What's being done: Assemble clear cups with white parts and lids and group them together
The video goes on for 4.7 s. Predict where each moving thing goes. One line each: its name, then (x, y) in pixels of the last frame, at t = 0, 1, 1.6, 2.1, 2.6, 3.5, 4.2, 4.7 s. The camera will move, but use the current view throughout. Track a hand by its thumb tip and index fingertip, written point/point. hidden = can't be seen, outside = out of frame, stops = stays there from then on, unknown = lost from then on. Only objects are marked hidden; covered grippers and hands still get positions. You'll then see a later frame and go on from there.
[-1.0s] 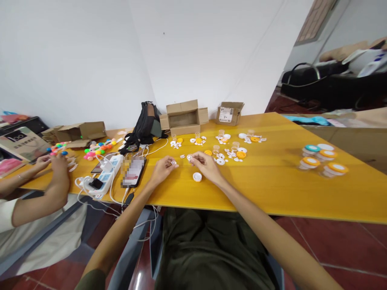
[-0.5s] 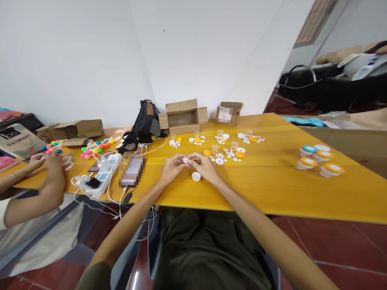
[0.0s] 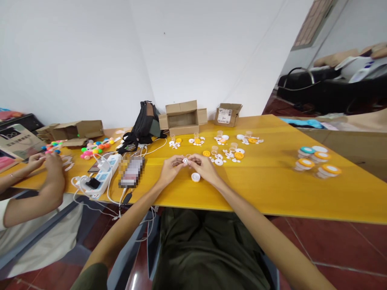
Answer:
small white plastic core piece: (186, 161) (185, 163) (186, 162) (191, 158) (194, 157) (188, 163) stops
left hand: (188, 164)/(186, 160) (189, 162)/(185, 163) (186, 159)/(181, 160) (183, 159)/(184, 159) (184, 160)/(179, 155) (190, 165)/(188, 158) stops
right hand: (185, 162)/(185, 163) (186, 164)/(186, 167) (184, 164)/(182, 162) (189, 161)/(188, 156) (189, 160)/(188, 157) (187, 167)/(186, 161) (187, 164)/(188, 159) (187, 165)/(189, 160)

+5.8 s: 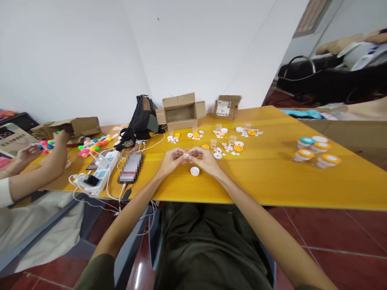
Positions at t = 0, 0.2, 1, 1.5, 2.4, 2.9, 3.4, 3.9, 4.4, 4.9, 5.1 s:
small white plastic core piece: (186, 155) (186, 155) (186, 155) (187, 154) (197, 165) (198, 168) stops
left hand: (190, 157)/(186, 157) (190, 156)/(185, 157) (190, 156)/(185, 158) (190, 157)/(190, 154) (196, 179)/(196, 169) (197, 177)/(198, 169) (200, 179)/(197, 174) stops
right hand: (184, 158)/(186, 157) (184, 158)/(186, 156) (187, 158)/(185, 157) (185, 155)/(187, 155) (194, 167)/(192, 166) (194, 167)/(192, 169) (197, 170)/(190, 173) (194, 170)/(191, 175) (194, 170)/(193, 173) (192, 168)/(195, 167) (195, 168)/(196, 168)

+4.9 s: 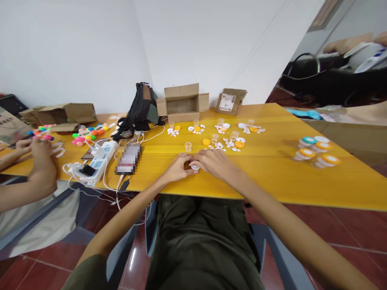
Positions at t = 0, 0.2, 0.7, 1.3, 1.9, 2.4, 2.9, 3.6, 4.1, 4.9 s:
orange lid with white inner disc: (195, 167) (195, 166) (195, 165) (194, 161) (196, 162) (192, 159) (192, 159) stops
clear plastic cup: (188, 147) (188, 147) (188, 147) (188, 147) (188, 147) (188, 147) (188, 147) (193, 147) (202, 158) (198, 161)
small white plastic core piece: (195, 165) (195, 164) (195, 163) (193, 159) (193, 161) (191, 157) (190, 158) (190, 160) (193, 160) (196, 161)
left hand: (197, 172)/(195, 168) (198, 172)/(194, 168) (198, 171)/(197, 166) (199, 166)/(199, 157) (199, 168)/(198, 157) (197, 166)/(196, 156) (196, 164)/(194, 156) (195, 166)/(193, 159) (195, 166)/(196, 161) (198, 168)/(196, 158)
right hand: (192, 162)/(194, 161) (194, 162)/(194, 162) (198, 159)/(196, 163) (197, 159)/(194, 158) (197, 155)/(192, 163) (196, 160)/(191, 164) (196, 155)/(194, 170) (190, 150)/(190, 147) (200, 162)/(200, 155) (199, 163)/(197, 159)

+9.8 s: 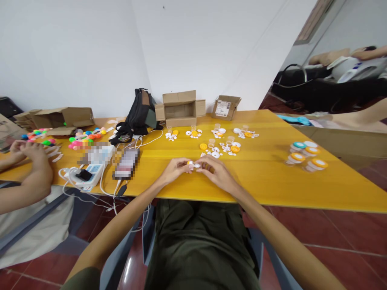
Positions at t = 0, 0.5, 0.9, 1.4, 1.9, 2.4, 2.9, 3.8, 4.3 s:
right hand: (196, 168)/(193, 167) (195, 169)/(193, 166) (196, 169)/(192, 166) (197, 164)/(200, 175) (194, 170)/(195, 167) (194, 170)/(194, 165) (196, 166)/(196, 171) (193, 170)/(195, 167) (193, 171)/(194, 164)

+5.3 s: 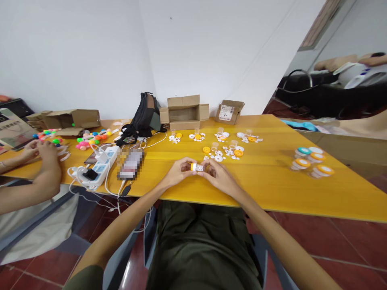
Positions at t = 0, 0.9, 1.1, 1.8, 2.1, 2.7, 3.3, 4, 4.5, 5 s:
orange lid with white inner disc: (193, 167) (193, 167) (193, 167) (193, 167) (193, 167) (194, 167) (200, 171) (239, 178) (270, 176) (307, 174)
clear plastic cup: (200, 168) (199, 168) (199, 168) (199, 168) (199, 168) (200, 168) (206, 170) (246, 181) (272, 179) (300, 178)
small white plastic core piece: (199, 168) (199, 168) (199, 168) (199, 168) (199, 168) (200, 168) (205, 170) (244, 181) (271, 179) (301, 177)
left hand: (200, 174)/(196, 165) (200, 175)/(196, 165) (200, 174)/(196, 165) (200, 175)/(197, 165) (200, 175)/(197, 165) (200, 175)/(197, 165) (199, 178)/(197, 166) (199, 174)/(197, 172) (196, 172)/(196, 172) (207, 162)/(205, 156)
right hand: (197, 172)/(198, 169) (198, 169)/(200, 172) (198, 170)/(200, 172) (198, 170)/(200, 171) (199, 170)/(200, 172) (198, 170)/(200, 171) (203, 170)/(205, 170) (244, 183)/(238, 177) unknown

